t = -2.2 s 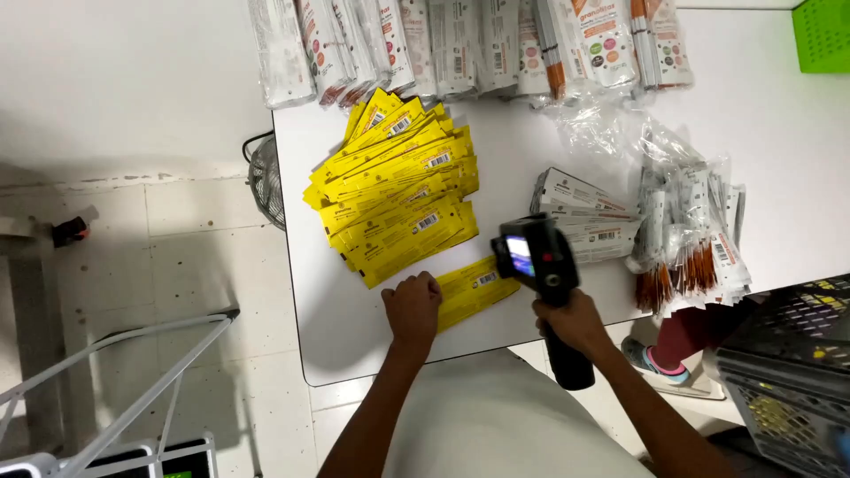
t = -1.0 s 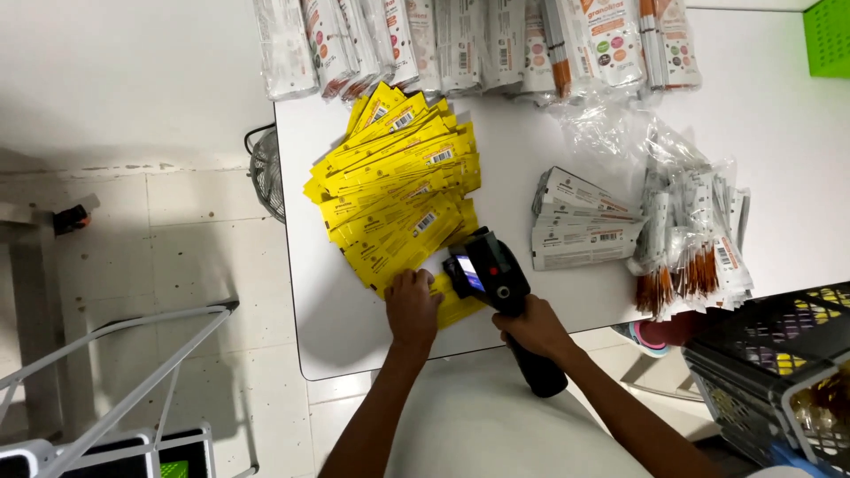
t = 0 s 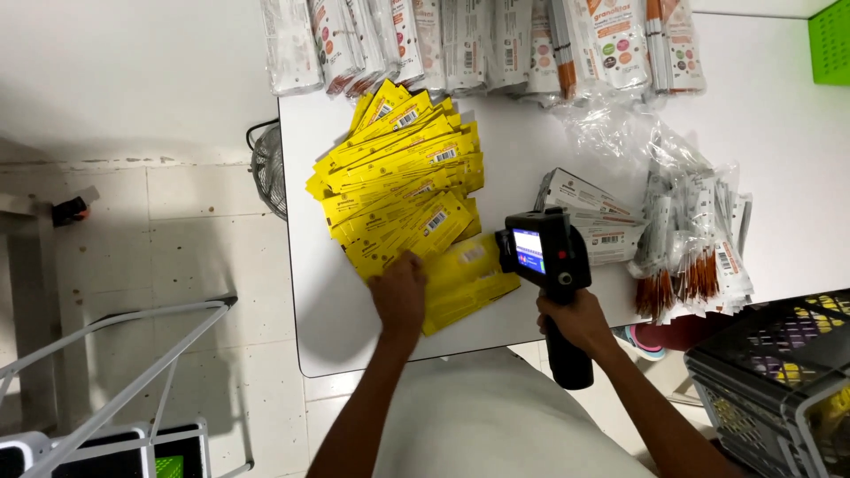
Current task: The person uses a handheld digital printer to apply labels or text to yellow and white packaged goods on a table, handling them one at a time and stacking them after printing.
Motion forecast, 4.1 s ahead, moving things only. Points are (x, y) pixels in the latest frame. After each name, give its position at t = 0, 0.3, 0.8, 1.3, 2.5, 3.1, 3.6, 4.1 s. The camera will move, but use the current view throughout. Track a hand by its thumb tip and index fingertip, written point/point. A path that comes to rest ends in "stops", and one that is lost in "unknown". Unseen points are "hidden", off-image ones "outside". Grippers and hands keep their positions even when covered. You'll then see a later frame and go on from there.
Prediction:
black handheld printer: (555, 271) (503, 285) (568, 268) (536, 279) (560, 270) (537, 277) (506, 286) (563, 275)
left hand: (419, 273)/(417, 268) (441, 290)/(435, 274) (436, 290)/(434, 280) (425, 271)/(415, 257) (433, 272)/(428, 273) (440, 293)/(436, 285) (440, 292)/(432, 277) (435, 274)/(430, 275)
right hand: (530, 301)/(536, 321) (492, 315)/(503, 323) (538, 296)/(551, 312) (520, 311)/(529, 323) (530, 295)/(541, 314) (521, 307)/(529, 321) (495, 314)/(506, 330) (535, 299)/(546, 319)

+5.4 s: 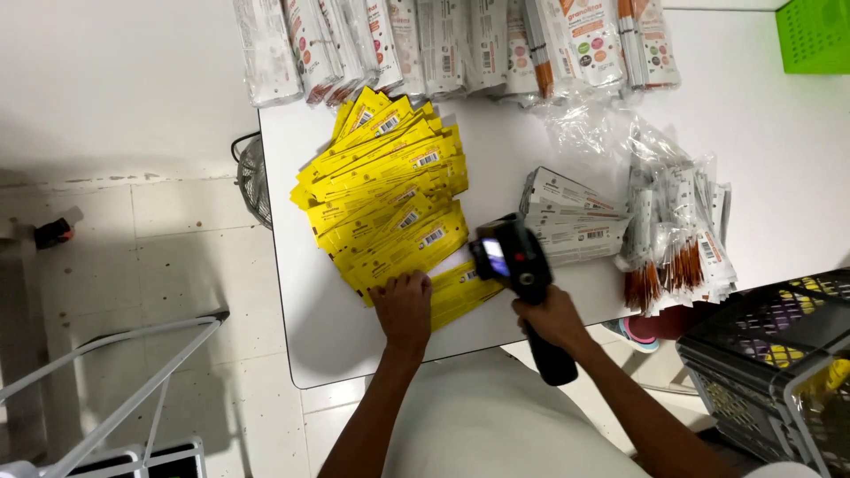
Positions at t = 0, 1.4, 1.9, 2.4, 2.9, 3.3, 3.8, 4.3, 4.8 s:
black handheld printer: (523, 276) (525, 278) (559, 284) (497, 288) (497, 292) (540, 274) (490, 291) (532, 278) (534, 271)
left hand: (429, 287)/(423, 286) (435, 289)/(430, 294) (404, 235)/(402, 224) (428, 294)/(424, 287) (432, 302)/(423, 292) (427, 301)/(421, 300) (433, 301)/(423, 291) (404, 278)/(390, 262) (427, 295)/(422, 293)
right hand: (510, 307)/(520, 321) (512, 308)/(522, 317) (535, 311)/(544, 325) (488, 318)/(498, 330) (487, 325)/(500, 338) (523, 307)/(533, 315) (484, 323)/(495, 333) (515, 310)/(525, 322) (518, 305)/(526, 317)

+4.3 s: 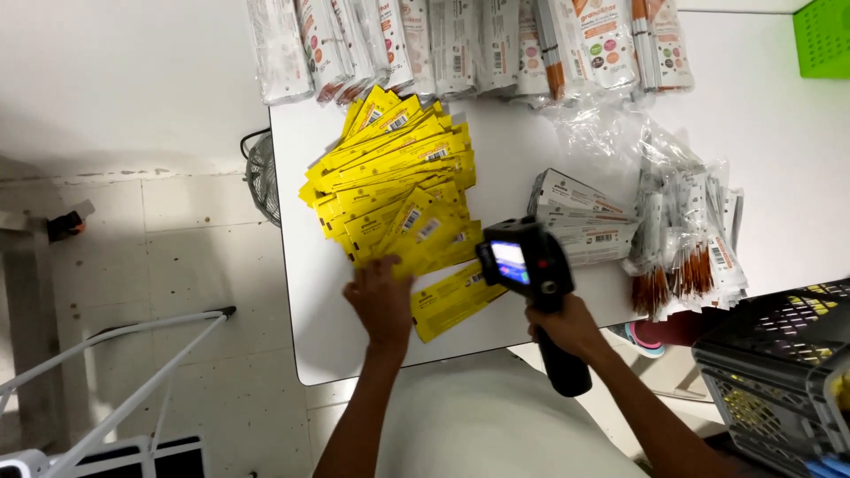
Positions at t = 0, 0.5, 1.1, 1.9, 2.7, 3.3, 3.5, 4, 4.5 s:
black handheld printer: (539, 280) (541, 273) (512, 282) (557, 311) (584, 348) (590, 347) (587, 347) (592, 345) (596, 348)
thin stack of yellow packets: (458, 299) (460, 292) (453, 300) (453, 301) (476, 290) stops
left hand: (410, 278)/(397, 261) (433, 295)/(428, 293) (436, 304)/(429, 293) (436, 302)/(427, 293) (433, 257)/(420, 234) (422, 220)/(410, 201) (417, 221)/(412, 203) (485, 315)/(491, 274) (476, 317)/(484, 276)
right hand: (521, 312)/(531, 325) (524, 307)/(532, 319) (506, 313)/(517, 321) (541, 350)/(540, 363) (561, 383)/(556, 394) (569, 384)/(567, 392) (568, 381)/(565, 389) (571, 380)/(567, 389) (575, 380)/(571, 385)

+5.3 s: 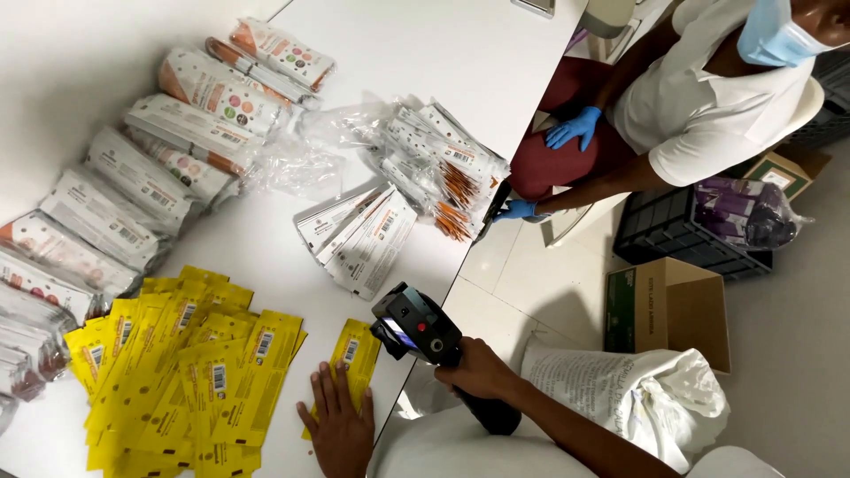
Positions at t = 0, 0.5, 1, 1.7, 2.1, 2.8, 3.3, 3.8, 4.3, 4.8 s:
black handheld printer: (430, 337) (440, 334) (464, 320) (458, 326) (399, 358) (392, 337) (401, 338) (404, 337) (387, 352) (360, 355)
thin stack of yellow packets: (344, 374) (344, 374) (344, 374) (359, 378) (353, 399) (351, 397) (334, 415) (348, 392) (329, 413) (332, 410)
left hand: (367, 395)/(338, 364) (366, 367)/(327, 345) (343, 345)/(416, 298) (378, 396)/(361, 381) (336, 418)/(323, 418) (337, 421)/(314, 414) (374, 429)/(355, 432) (324, 412)/(321, 416) (244, 437)/(216, 427) (330, 408)/(316, 407)
right hand: (443, 377)/(448, 381) (451, 374)/(456, 376) (468, 358)/(468, 358) (458, 363)/(460, 365) (410, 392)/(421, 393) (402, 371)/(414, 365) (407, 377)/(417, 377) (413, 377)/(422, 377) (400, 388)/(412, 385) (379, 386)/(390, 382)

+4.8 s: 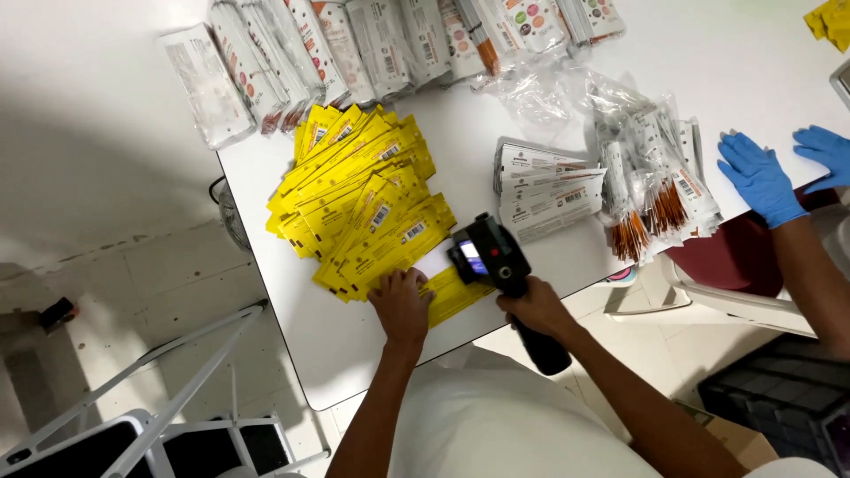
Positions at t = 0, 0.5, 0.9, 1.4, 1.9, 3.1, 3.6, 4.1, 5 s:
black handheld printer: (502, 270) (497, 280) (532, 261) (530, 254) (488, 181) (484, 166) stops
large pile of yellow packets: (359, 202) (359, 202) (359, 202) (359, 202) (364, 207) (409, 242) (456, 298) (576, 294) (803, 109)
thin stack of yellow packets: (449, 293) (446, 298) (459, 288) (413, 263) hidden hidden hidden hidden hidden
left hand: (431, 295)/(423, 285) (435, 294)/(419, 275) (431, 294)/(427, 289) (386, 283)/(385, 277) (359, 205)/(309, 187) (415, 248)/(388, 220) (446, 297)/(441, 266) (538, 317)/(563, 261) (562, 208)/(600, 154)
right hand: (498, 304)/(506, 309) (497, 315)/(504, 321) (520, 297)/(520, 297) (516, 288)/(509, 282) (467, 199)/(471, 204) (423, 283)/(450, 222) (468, 288)/(472, 257) (588, 290)/(547, 278) (739, 116)/(760, 92)

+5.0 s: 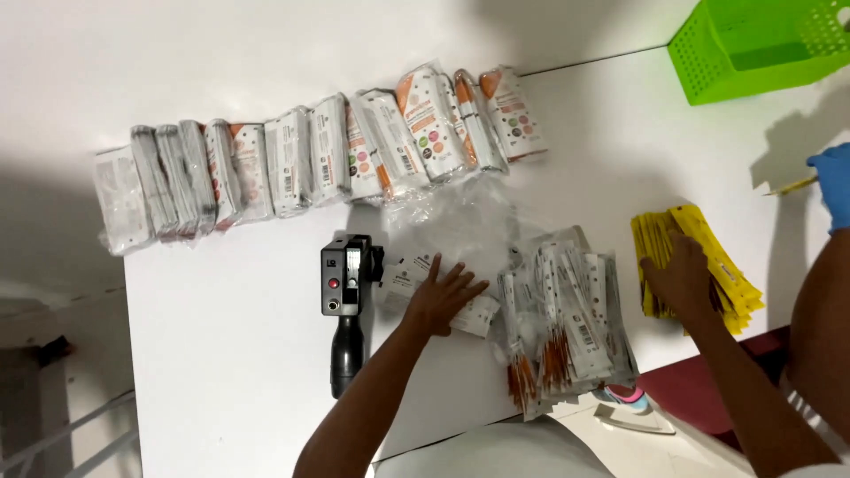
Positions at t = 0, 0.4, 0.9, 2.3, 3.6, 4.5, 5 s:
black handheld printer: (348, 297) (348, 297) (361, 279) (306, 379) (301, 389) (294, 394) (293, 391)
large pile of yellow packets: (695, 268) (662, 287) stops
stack of white packets: (438, 295) (435, 355) (262, 445) (246, 431) stops
left hand: (448, 333)/(487, 283) (461, 380)/(463, 330) (317, 441)/(296, 388) (280, 397)/(298, 350) (276, 418)/(288, 357) stops
right hand: (643, 258)/(672, 232) (531, 264)/(528, 246) (324, 314)/(343, 306) (367, 396)/(370, 389) (303, 381)/(297, 374) (250, 387)/(240, 381) (283, 373)/(273, 364)

